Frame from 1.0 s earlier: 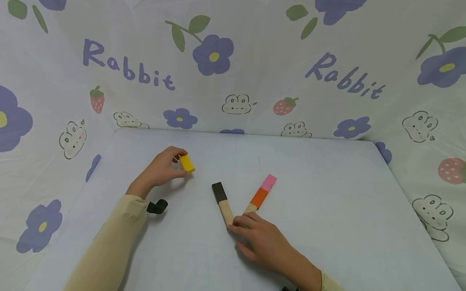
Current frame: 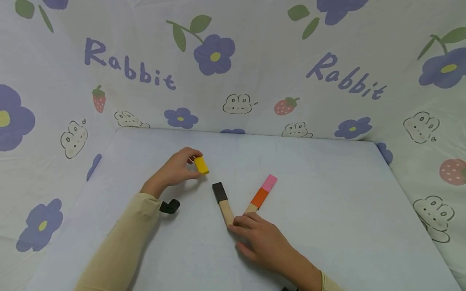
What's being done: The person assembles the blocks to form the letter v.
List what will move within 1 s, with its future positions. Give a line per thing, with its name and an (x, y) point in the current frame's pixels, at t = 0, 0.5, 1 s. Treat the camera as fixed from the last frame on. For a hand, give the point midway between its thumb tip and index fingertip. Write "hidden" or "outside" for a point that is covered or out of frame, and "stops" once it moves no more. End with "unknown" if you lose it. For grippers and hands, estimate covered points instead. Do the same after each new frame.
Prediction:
yellow block: (202, 166) (207, 168) (212, 172)
left hand: (209, 163) (213, 165) (218, 169)

